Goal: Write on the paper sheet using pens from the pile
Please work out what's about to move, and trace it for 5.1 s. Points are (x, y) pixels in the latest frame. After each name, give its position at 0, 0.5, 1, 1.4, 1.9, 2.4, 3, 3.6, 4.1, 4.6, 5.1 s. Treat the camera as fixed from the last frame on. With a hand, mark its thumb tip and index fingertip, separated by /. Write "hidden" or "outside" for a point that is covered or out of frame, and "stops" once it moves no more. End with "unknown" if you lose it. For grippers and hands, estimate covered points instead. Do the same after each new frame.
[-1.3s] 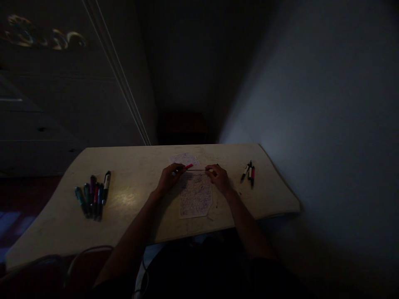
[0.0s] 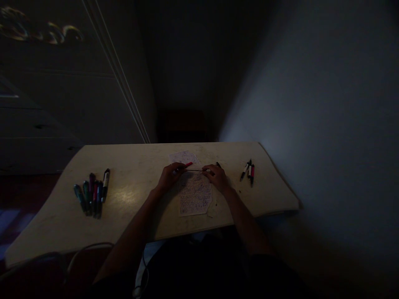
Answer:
red pen barrel: (186, 166) (187, 166) (185, 166) (184, 164) (183, 164) (184, 164) (189, 168) (192, 171) (191, 170) (190, 169) (188, 167)
thin ink refill: (195, 170) (196, 171) (207, 164) (209, 163) (205, 165) (204, 165) (200, 170) (200, 171) (200, 169) (202, 168) (199, 164)
left hand: (186, 169)/(186, 168) (191, 174)/(190, 168) (181, 168)/(181, 162) (179, 166)/(181, 164) (177, 165)/(179, 163) (177, 165)/(179, 163) (183, 169)/(185, 167) (188, 173)/(191, 173) (187, 171)/(189, 171) (187, 170)/(188, 169) (186, 168)/(186, 167)
right hand: (203, 172)/(201, 170) (201, 172)/(200, 170) (209, 167)/(208, 165) (211, 165)/(210, 165) (210, 167)/(207, 167) (210, 167)/(207, 167) (200, 173)/(199, 170) (201, 172)/(199, 168) (202, 171)/(199, 166) (203, 170)/(204, 161) (220, 162)/(221, 162)

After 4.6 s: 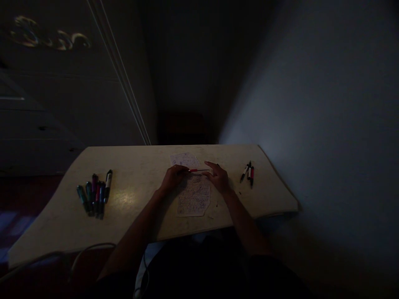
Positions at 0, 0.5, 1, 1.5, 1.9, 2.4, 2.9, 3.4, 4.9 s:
thin ink refill: (203, 169) (200, 165) (198, 159) (200, 163) (201, 164) (202, 166) hidden hidden hidden
black pen grip section: (219, 167) (219, 167) (226, 160) (216, 163) (214, 163) (212, 165) (204, 170) stops
left hand: (188, 172)/(189, 171) (187, 170)/(187, 168) (187, 167)/(187, 167) (190, 169)/(188, 169) (188, 169)/(187, 168) (188, 170)/(187, 169) (189, 172)/(190, 171) (191, 174)/(191, 172) (189, 169)/(186, 161)
right hand: (204, 172)/(205, 163) (220, 164)/(222, 164) (225, 162)/(224, 161) (216, 164)/(216, 163) (215, 165)/(217, 163) (213, 166)/(214, 165) (205, 171)/(206, 169) stops

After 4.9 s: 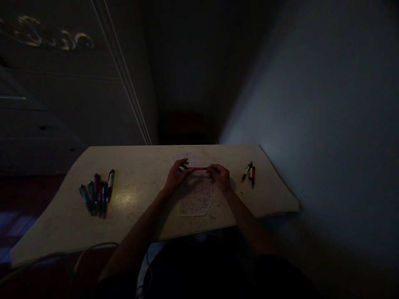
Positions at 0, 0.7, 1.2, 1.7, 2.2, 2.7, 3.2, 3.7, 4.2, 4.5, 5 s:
left hand: (191, 169)/(188, 161) (189, 167)/(190, 168) (190, 168)/(189, 164) (191, 169)/(188, 162) (192, 171)/(190, 165) (191, 170)/(191, 169) (188, 165)/(189, 171) (186, 164)/(188, 168) (188, 167)/(187, 163) (189, 169)/(190, 170) (189, 170)/(190, 168)

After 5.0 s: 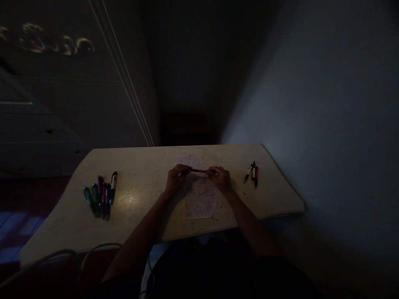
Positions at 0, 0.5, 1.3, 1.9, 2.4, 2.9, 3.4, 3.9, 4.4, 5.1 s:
red pen barrel: (198, 170) (195, 163) (196, 165) (196, 166) (194, 168) (194, 173) (194, 172) (194, 171) (197, 172) (198, 172)
black pen grip section: (208, 172) (205, 163) (206, 166) (206, 167) (204, 169) (204, 175) (204, 173) (204, 172) stops
left hand: (190, 171)/(192, 169) (186, 162)/(186, 161) (187, 162)/(187, 163) (187, 164)/(188, 165) (185, 167)/(185, 168) (185, 173)/(185, 172) (185, 171)/(185, 171) (185, 171)/(185, 170) (190, 175)/(188, 170) (191, 174)/(190, 173)
right hand: (206, 171)/(206, 173) (219, 162)/(218, 159) (211, 169)/(212, 166) (210, 171)/(211, 168) (211, 172)/(211, 168) (209, 175)/(209, 171) (209, 174)/(209, 170) (209, 174)/(209, 170) (210, 173)/(209, 170) (211, 171)/(211, 169)

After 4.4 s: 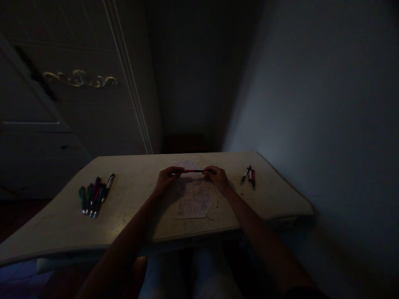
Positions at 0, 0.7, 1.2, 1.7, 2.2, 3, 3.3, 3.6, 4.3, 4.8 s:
red pen barrel: (191, 171) (192, 171) (191, 171) (191, 171) (191, 170) (193, 172) (192, 173) (192, 172) (191, 173) (172, 172)
black pen grip section: (200, 171) (201, 170) (201, 170) (201, 170) (202, 170) (202, 171) (201, 172) (201, 172) (198, 178) (181, 181)
left hand: (184, 173)/(183, 170) (185, 172)/(185, 173) (182, 170)/(183, 176) (182, 170)/(181, 169) (185, 175)/(182, 170) (184, 175)/(184, 174) (183, 173)/(184, 173) (183, 171)/(184, 172) (170, 157)/(181, 164) (164, 158)/(166, 166)
right hand: (204, 172)/(204, 171) (206, 170)/(206, 170) (205, 170)/(206, 170) (206, 170)/(206, 170) (207, 170)/(207, 170) (207, 171)/(206, 172) (206, 173)/(205, 174) (206, 173)/(204, 175) (195, 178)/(196, 178) (201, 170)/(200, 173)

